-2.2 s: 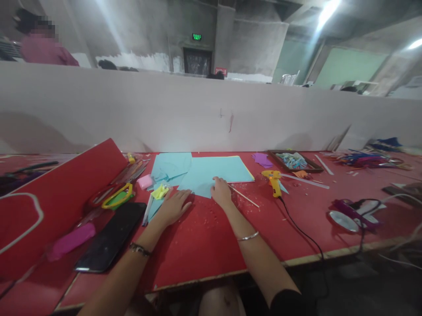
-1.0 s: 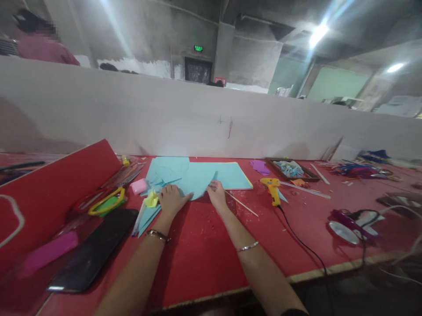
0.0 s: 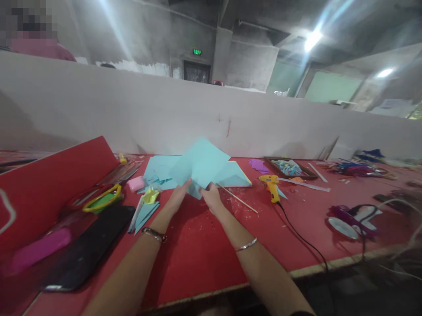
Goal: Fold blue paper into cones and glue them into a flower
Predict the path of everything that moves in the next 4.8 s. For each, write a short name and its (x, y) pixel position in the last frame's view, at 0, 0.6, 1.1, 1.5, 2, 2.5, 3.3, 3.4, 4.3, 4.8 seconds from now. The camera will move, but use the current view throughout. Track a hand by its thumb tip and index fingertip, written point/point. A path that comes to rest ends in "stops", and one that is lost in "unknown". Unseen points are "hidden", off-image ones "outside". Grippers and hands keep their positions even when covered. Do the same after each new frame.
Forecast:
light blue paper sheet: (200, 164) (183, 181) (185, 179) (193, 184) (194, 186) (194, 186) (198, 183) (198, 183) (193, 178) (189, 178)
left hand: (190, 178)/(191, 179) (175, 175)/(183, 176) (180, 176)/(182, 176) (190, 182)/(192, 183) (194, 186)/(194, 186) (194, 187)/(195, 186) (200, 192)/(195, 203) (200, 192)/(196, 202) (196, 187)/(191, 202) (191, 183)/(187, 197)
right hand: (199, 187)/(200, 181) (198, 190)/(185, 182) (199, 185)/(203, 170) (198, 186)/(196, 184) (198, 185)/(198, 184) (197, 186)/(199, 183) (201, 183)/(202, 181) (201, 182)/(202, 180) (203, 180)/(209, 191) (207, 178)/(205, 182)

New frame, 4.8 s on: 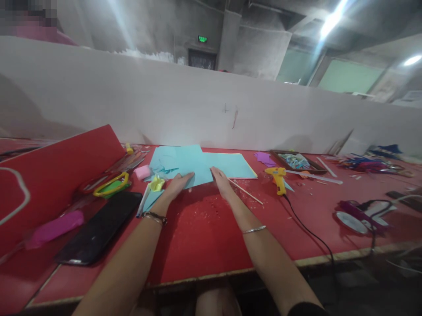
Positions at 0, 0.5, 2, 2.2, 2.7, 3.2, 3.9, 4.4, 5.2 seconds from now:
light blue paper sheet: (193, 168) (194, 168) (198, 178) (198, 181) (199, 183) (201, 186) (202, 183) (200, 183) (199, 217)
left hand: (195, 172)/(191, 185) (197, 175)/(193, 185) (198, 178)/(197, 179) (197, 175)/(197, 176) (200, 179)/(199, 182) (201, 182)/(201, 182) (203, 183)/(201, 184) (194, 169)/(193, 169) (191, 191)/(184, 202)
right hand: (211, 168)/(209, 172) (206, 171)/(209, 182) (206, 173)/(203, 178) (204, 175)/(202, 179) (209, 170)/(210, 179) (212, 170)/(214, 175) (221, 165)/(218, 173) (207, 173)/(209, 180) (194, 193)/(194, 197)

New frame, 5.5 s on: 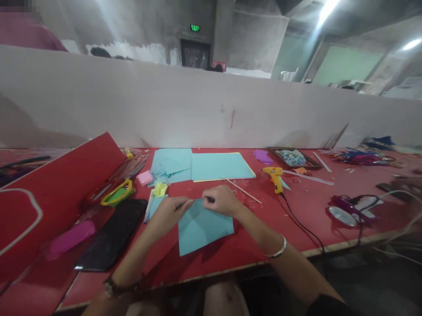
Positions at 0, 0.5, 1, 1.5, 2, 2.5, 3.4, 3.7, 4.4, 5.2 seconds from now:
light blue paper sheet: (203, 226) (197, 233) (194, 243) (200, 242) (206, 234) (188, 225) (203, 217) (210, 211) (205, 224) (210, 228)
left hand: (193, 201)/(181, 214) (181, 209)/(172, 223) (198, 211)/(193, 218) (167, 211)/(172, 204) (202, 213)/(197, 219) (180, 205)/(179, 207) (174, 221)/(168, 239) (208, 241)/(205, 222) (212, 252)/(206, 236) (217, 254)/(211, 234)
right hand: (206, 200)/(206, 205) (208, 204)/(208, 203) (198, 214)/(203, 221) (211, 218)/(215, 224) (209, 211)/(209, 214) (235, 195)/(233, 199) (227, 219)/(217, 213) (208, 226)/(204, 224) (207, 251)/(202, 214) (215, 245)/(210, 230)

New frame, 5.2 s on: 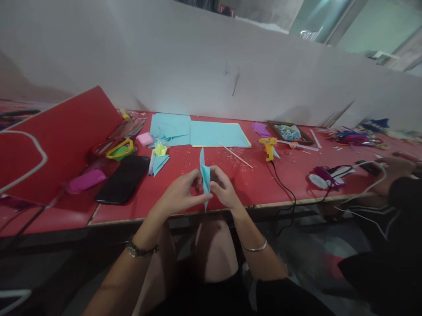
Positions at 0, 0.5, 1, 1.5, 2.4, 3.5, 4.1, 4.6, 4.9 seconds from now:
light blue paper sheet: (205, 176) (201, 172) (199, 185) (200, 185) (198, 187) (188, 188) stops
light blue paper half-sheet: hidden hidden hidden hidden hidden (218, 185) (225, 188) (227, 188) (233, 187)
left hand: (209, 195)/(206, 183) (185, 171)/(178, 184) (175, 180)/(173, 171) (193, 176)/(195, 168) (195, 175)/(197, 167) (198, 184)/(199, 173) stops
right hand: (209, 184)/(205, 178) (220, 165)/(219, 172) (222, 163)/(222, 169) (222, 171)/(221, 165) (225, 179)/(218, 180) (231, 188)/(224, 189) (239, 192)/(232, 191) (242, 192)/(234, 192) (248, 190)/(240, 189)

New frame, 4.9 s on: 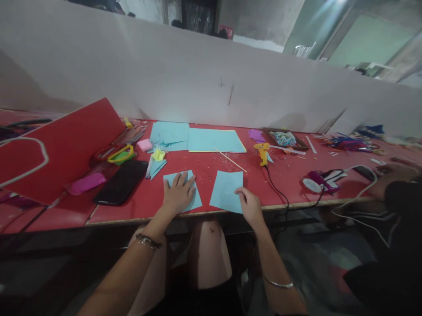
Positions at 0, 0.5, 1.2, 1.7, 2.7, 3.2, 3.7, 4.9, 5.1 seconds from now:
light blue paper sheet: (183, 191) (183, 193) (180, 196) (197, 189) (203, 189) (203, 190) (203, 190) (203, 185) (203, 185)
light blue paper half-sheet: (227, 190) (216, 155) (204, 153) stops
left hand: (193, 188)/(195, 177) (192, 188)/(193, 177) (180, 213)/(186, 190) (184, 204)/(200, 196) (199, 197)/(198, 180) (200, 198)/(198, 179) (201, 201)/(197, 177) (202, 203)/(200, 179) (202, 203)/(200, 181)
right hand: (242, 194)/(234, 193) (230, 153)/(224, 147) (219, 159)/(215, 153) (213, 196)/(205, 196) (207, 188)/(210, 190) (202, 184)/(205, 187) (201, 183)/(204, 186) (202, 178)/(206, 181) (202, 178)/(206, 181)

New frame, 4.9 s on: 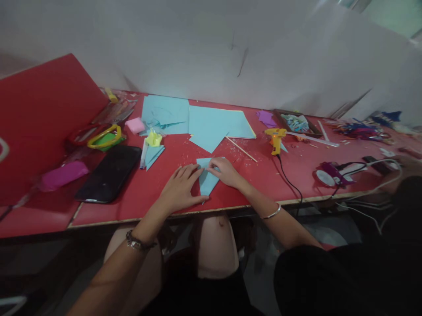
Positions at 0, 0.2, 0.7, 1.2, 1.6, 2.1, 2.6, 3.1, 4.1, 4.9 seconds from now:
left hand: (208, 198)/(204, 170) (208, 198)/(204, 171) (208, 197)/(204, 173) (205, 197)/(207, 181) (204, 198)/(208, 183) (203, 200)/(208, 182) (200, 202)/(207, 181) (201, 202)/(206, 179) (203, 199)/(206, 178) (199, 199)/(207, 184)
right hand: (206, 168)/(210, 171) (206, 168)/(210, 171) (206, 167)/(210, 171) (207, 167)/(210, 170) (206, 167)/(209, 170) (214, 165)/(211, 166) (217, 205)/(204, 204) (224, 189)/(214, 185) (233, 174)/(221, 171) (217, 187)/(211, 175)

